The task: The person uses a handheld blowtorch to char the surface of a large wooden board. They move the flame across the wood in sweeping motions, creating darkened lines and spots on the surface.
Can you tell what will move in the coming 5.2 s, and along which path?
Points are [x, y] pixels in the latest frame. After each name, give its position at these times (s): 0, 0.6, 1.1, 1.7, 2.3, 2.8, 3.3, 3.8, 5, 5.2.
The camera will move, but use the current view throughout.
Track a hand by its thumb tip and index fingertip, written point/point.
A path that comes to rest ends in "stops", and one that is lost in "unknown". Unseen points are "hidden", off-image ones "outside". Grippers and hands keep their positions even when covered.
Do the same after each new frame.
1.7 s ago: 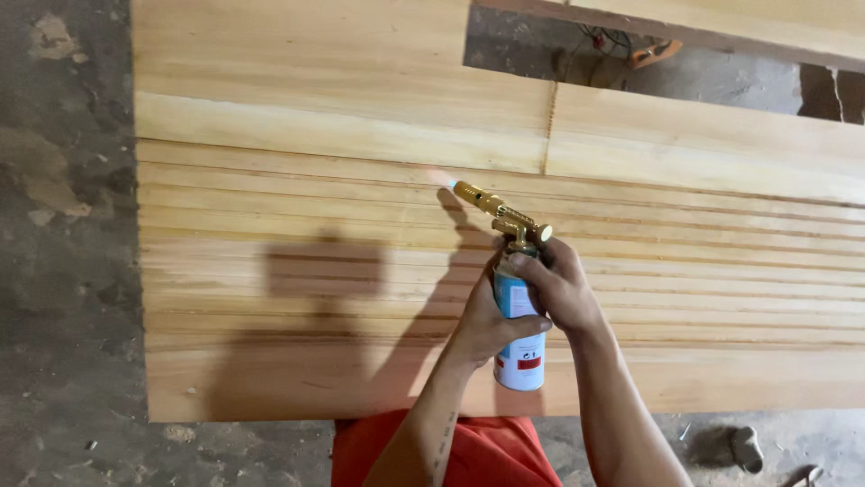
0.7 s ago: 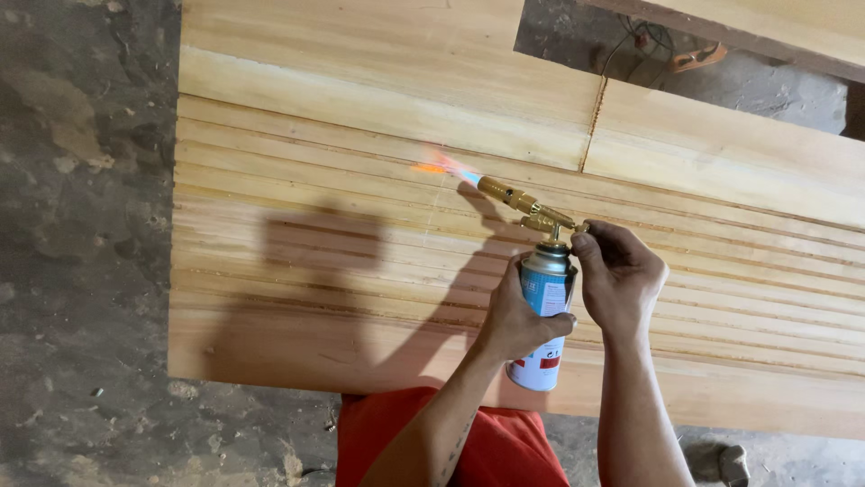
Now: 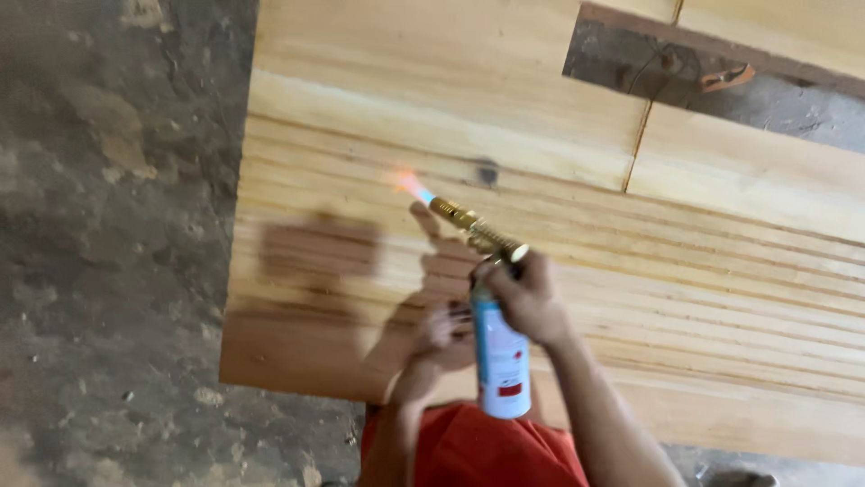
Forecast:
brass blowtorch with blue and white gas canister: [496, 308] [716, 333] [440, 306] [397, 285] [669, 329] [785, 334] [718, 312] [778, 307] [849, 314] outside
left hand: [463, 342]/[464, 304] [471, 218]/[437, 179] [341, 286]/[303, 253] [319, 277]/[290, 248] [445, 249]/[404, 219] [558, 256]/[538, 226] [579, 254]/[568, 231] [583, 246]/[564, 224] [718, 275]/[695, 252] [717, 274]/[694, 252]
right hand: [492, 272]/[492, 269] [733, 306]/[723, 307] [431, 266]/[426, 270] [391, 238]/[386, 243] [682, 289]/[663, 278] [805, 303]/[785, 304] [719, 269]/[697, 272] [777, 267]/[763, 282] [853, 276]/[831, 278] outside/[857, 275]

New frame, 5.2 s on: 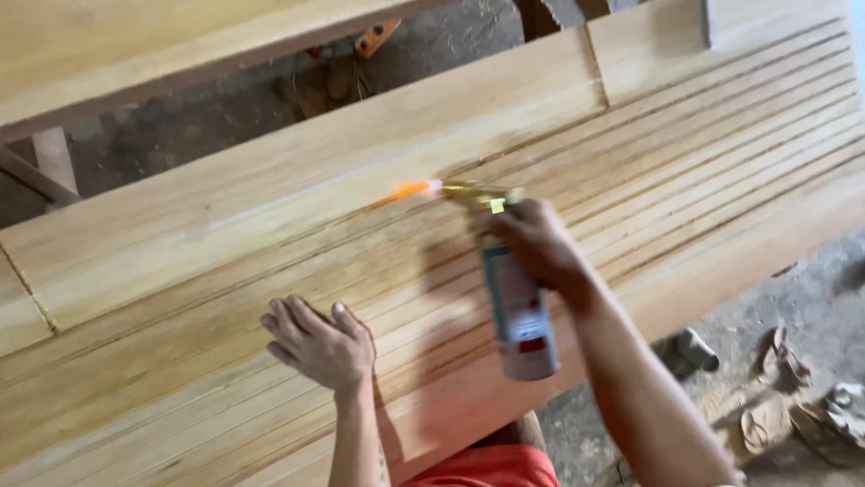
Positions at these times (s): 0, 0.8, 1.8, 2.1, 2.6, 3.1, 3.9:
brass blowtorch with blue and white gas canister: [510, 260] [807, 170] [738, 236] [673, 262] [789, 201] [842, 199] [779, 236]
left hand: [336, 306]/[290, 300] [623, 224]/[598, 196] [569, 255]/[544, 229] [517, 295]/[487, 272] [493, 297]/[460, 278] [553, 261]/[513, 245] [580, 288]/[550, 269]
right hand: [483, 221]/[479, 228] [812, 129]/[796, 140] [727, 203]/[712, 215] [657, 229]/[651, 238] [796, 161]/[782, 175] [849, 162]/[836, 165] [765, 203]/[752, 213]

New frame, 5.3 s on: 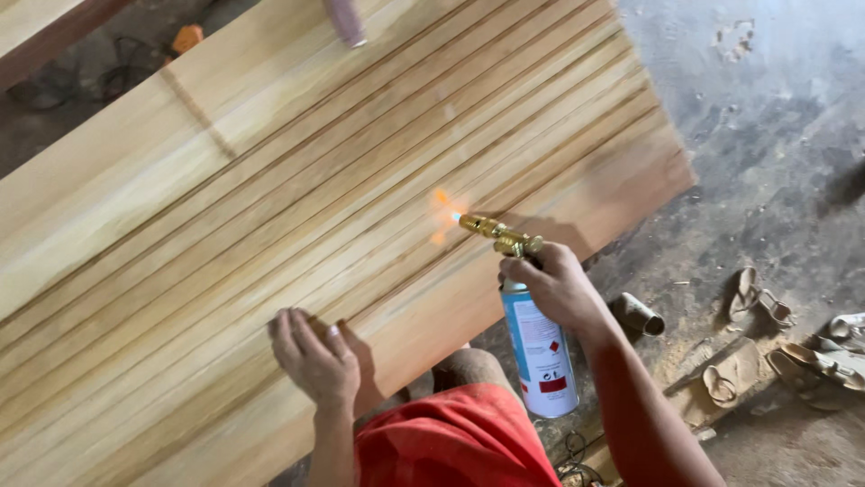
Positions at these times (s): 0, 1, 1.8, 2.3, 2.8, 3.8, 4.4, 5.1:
brass blowtorch with blue and white gas canister: [527, 300] [658, 228] [600, 275] [388, 404] outside outside outside outside
left hand: [330, 325]/[292, 312] [345, 352]/[301, 357] [356, 351]/[315, 346] [223, 430]/[183, 425] outside outside outside outside
right hand: [509, 266]/[509, 273] [651, 182]/[643, 187] [586, 228]/[578, 234] [362, 365]/[375, 368] [194, 464]/[210, 450] outside outside outside

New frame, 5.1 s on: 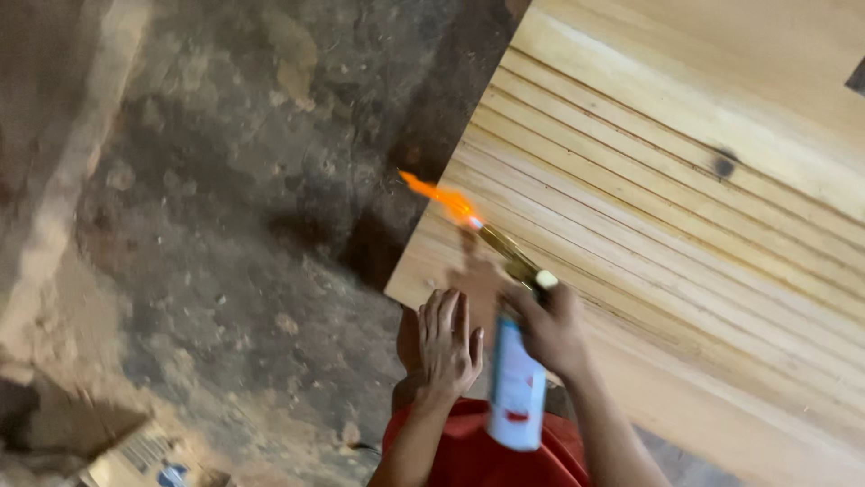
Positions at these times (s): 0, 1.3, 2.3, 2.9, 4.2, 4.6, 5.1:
brass blowtorch with blue and white gas canister: [522, 331] [532, 334] [679, 376] [494, 247] [675, 297] [772, 325] outside
left hand: [480, 330]/[459, 295] [474, 305]/[478, 265] [475, 288]/[471, 248] [490, 293]/[491, 266] [513, 272]/[515, 232] [542, 273]/[540, 235] [658, 315]/[650, 276]
right hand: [514, 290]/[507, 292] [554, 294]/[555, 298] [712, 341]/[704, 345] [501, 196]/[505, 211] [696, 250]/[684, 262] [798, 277]/[773, 294] outside

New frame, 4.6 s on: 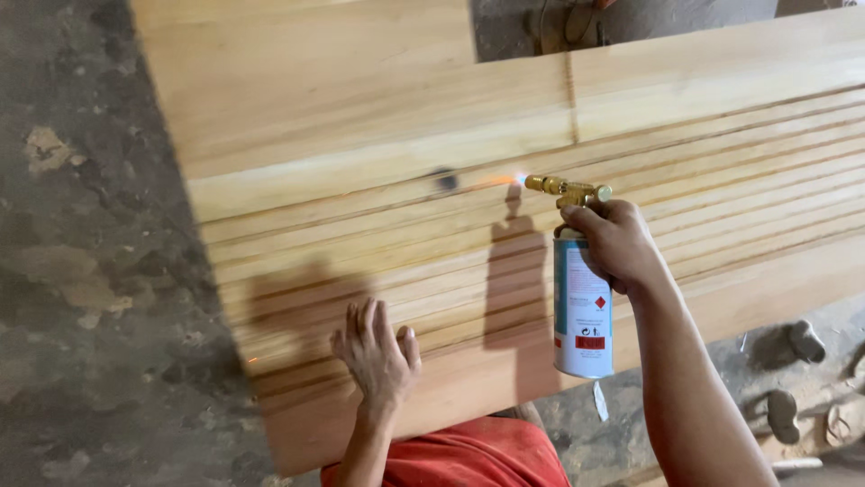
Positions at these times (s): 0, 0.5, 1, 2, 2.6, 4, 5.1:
brass blowtorch with blue and white gas canister: [580, 254] [716, 216] [665, 198] [674, 177] [622, 3] [617, 16] [782, 297]
left hand: [409, 328]/[382, 302] [518, 277]/[491, 254] [560, 223]/[532, 197] [563, 219]/[535, 197] [526, 221]/[503, 202] [505, 217]/[482, 199] [518, 244]/[499, 223]
right hand: [568, 208]/[565, 228] [721, 177]/[711, 188] [654, 160]/[642, 166] [660, 140]/[650, 156] outside outside [783, 265]/[770, 264]

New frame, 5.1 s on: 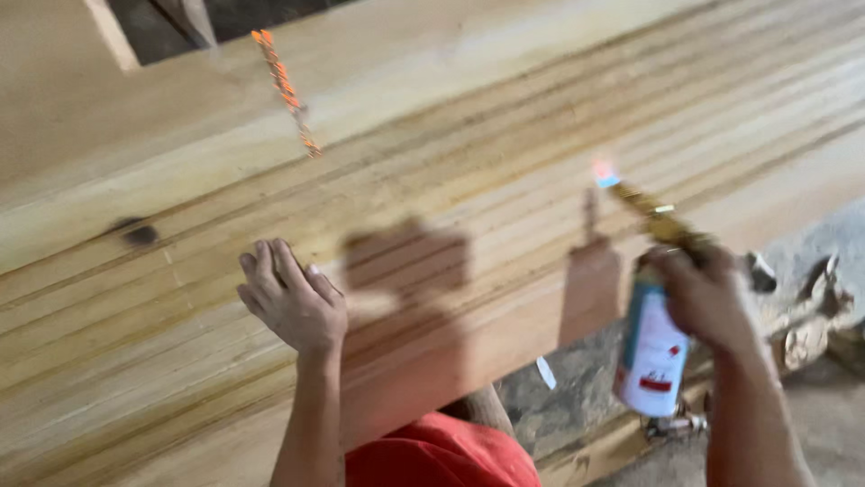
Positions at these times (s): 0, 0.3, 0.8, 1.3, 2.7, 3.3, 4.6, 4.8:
brass blowtorch with blue and white gas canister: [660, 300] [519, 434] [552, 388] [596, 343] [676, 225] [779, 137] [688, 80] [599, 127]
left hand: [310, 267]/[278, 244] [291, 308]/[270, 282] [378, 360]/[345, 337] [401, 340]/[369, 316] [560, 273]/[539, 241] [584, 197]/[561, 170] [616, 161]/[591, 138] [564, 179]/[538, 157]
right hand: [659, 258]/[649, 253] [504, 401]/[508, 396] [538, 359]/[531, 346] [590, 309]/[588, 299] [669, 187]/[664, 186] [773, 96]/[757, 105] [667, 71]/[650, 76] [619, 92]/[601, 95]

